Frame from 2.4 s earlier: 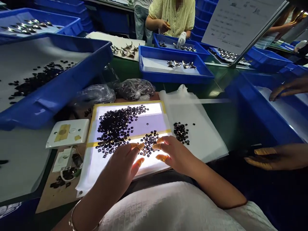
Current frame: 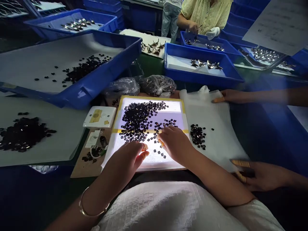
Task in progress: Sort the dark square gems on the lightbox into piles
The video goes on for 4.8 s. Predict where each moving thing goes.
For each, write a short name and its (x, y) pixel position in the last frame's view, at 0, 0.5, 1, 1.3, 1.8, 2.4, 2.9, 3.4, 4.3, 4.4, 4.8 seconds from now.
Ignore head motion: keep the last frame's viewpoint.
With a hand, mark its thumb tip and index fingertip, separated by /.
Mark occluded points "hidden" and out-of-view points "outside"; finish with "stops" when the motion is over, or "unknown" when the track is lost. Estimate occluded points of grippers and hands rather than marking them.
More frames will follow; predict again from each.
left hand: (146, 151)/(145, 151) (147, 152)/(151, 148) (147, 154)/(150, 147) (146, 152)/(149, 146) (153, 151)/(154, 153) (150, 137)/(147, 138) (32, 41)/(40, 55) (130, 113)/(129, 113) (151, 149)/(149, 154) (151, 148)/(150, 152) unknown
right hand: (164, 141)/(162, 144) (175, 139)/(172, 142) (183, 149)/(181, 152) (178, 153)/(176, 154) (170, 149)/(168, 151) (156, 140)/(151, 140) (176, 128)/(171, 124) (168, 144)/(162, 143) (180, 144)/(176, 144) (176, 143)/(172, 140) (172, 141)/(171, 142)

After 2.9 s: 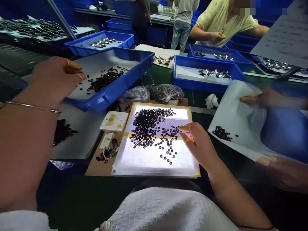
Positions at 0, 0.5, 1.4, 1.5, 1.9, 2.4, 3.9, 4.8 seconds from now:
left hand: (77, 62)/(78, 70) (142, 118)/(141, 118) (159, 153)/(156, 158) (159, 153)/(158, 157) unknown
right hand: (184, 134)/(179, 130) (176, 150)/(169, 149) (187, 151)/(184, 151) (183, 149)/(179, 147) (179, 147)/(178, 148) (186, 148)/(185, 151) (183, 154)/(182, 158) (181, 160)/(177, 162)

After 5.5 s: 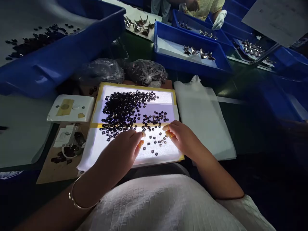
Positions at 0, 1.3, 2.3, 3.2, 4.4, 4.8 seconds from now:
left hand: (140, 141)/(144, 137) (145, 141)/(144, 147) (140, 145)/(140, 149) (138, 132)/(141, 135) (138, 133)/(141, 133) (86, 89)/(94, 88)
right hand: (171, 134)/(164, 134) (166, 136)/(160, 137) (160, 131)/(156, 133) (159, 134)/(157, 138) (145, 132)/(143, 135) (151, 136)/(144, 122)

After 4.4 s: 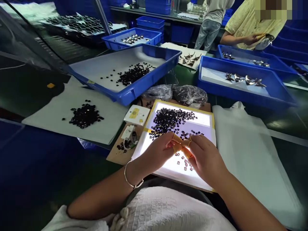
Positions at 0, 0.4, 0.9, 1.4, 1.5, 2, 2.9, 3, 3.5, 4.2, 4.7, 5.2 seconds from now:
small batch of dark square gems: (188, 151) (188, 151) (188, 151) (188, 151) (188, 151) (188, 151) (188, 151) (188, 151) (190, 151) (198, 155) stops
left hand: (179, 145)/(181, 146) (152, 104)/(156, 104) (155, 104)/(153, 102) (135, 114)/(140, 113) (142, 108)/(147, 109) (158, 117)/(159, 119) (167, 152)/(175, 150) (167, 153)/(176, 150) (176, 147)/(181, 147) (180, 166)/(184, 154) (183, 165)/(188, 150) (189, 168)/(192, 151)
right hand: (186, 147)/(183, 148) (193, 152)/(191, 138) (212, 158)/(207, 147) (211, 155)/(207, 144) (206, 153)/(201, 144) (195, 150)/(188, 147) (203, 152)/(199, 155) (203, 152)/(199, 154) (194, 145)/(189, 144) (202, 153)/(200, 155) (209, 154)/(205, 155) (213, 160)/(202, 157)

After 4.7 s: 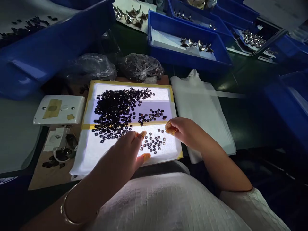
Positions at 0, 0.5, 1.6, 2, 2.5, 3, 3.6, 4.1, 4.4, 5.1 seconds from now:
small batch of dark square gems: (154, 136) (154, 136) (154, 136) (154, 136) (152, 141) (152, 140) (147, 145) (147, 146) (148, 147) (155, 142)
handful of dark square gems: hidden hidden hidden hidden hidden (146, 164) (145, 177) (145, 176) (145, 177) (146, 172)
left hand: (146, 151)/(148, 134) (152, 151)/(152, 133) (142, 154)/(142, 137) (144, 154)/(142, 137) (141, 155)/(141, 140) (142, 154)/(155, 162) (148, 157)/(158, 166) (146, 154)/(158, 164) (146, 153)/(158, 164) (143, 152)/(158, 163)
right hand: (171, 129)/(167, 132) (173, 134)/(164, 135) (164, 155)/(167, 147) (162, 151)/(165, 145) (159, 150)/(158, 155) (151, 162)/(150, 163) (150, 136)/(151, 143) (150, 142)/(150, 147) (149, 151)/(147, 155) (157, 145)/(149, 148)

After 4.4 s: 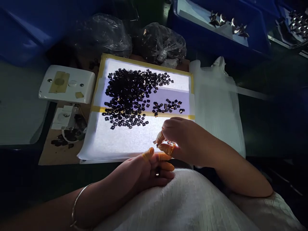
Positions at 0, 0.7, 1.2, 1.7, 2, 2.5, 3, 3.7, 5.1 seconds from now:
small batch of dark square gems: (161, 140) (166, 135) (166, 135) (164, 137) (168, 135) stops
handful of dark square gems: (157, 172) (158, 167) stops
right hand: (163, 145)/(161, 149) (173, 141)/(165, 142) (180, 127)/(170, 126) (175, 130)/(171, 137) (172, 135)/(171, 138) (197, 127)/(192, 129) (194, 128)/(192, 131) (194, 129)/(190, 131) (182, 144)/(182, 150)

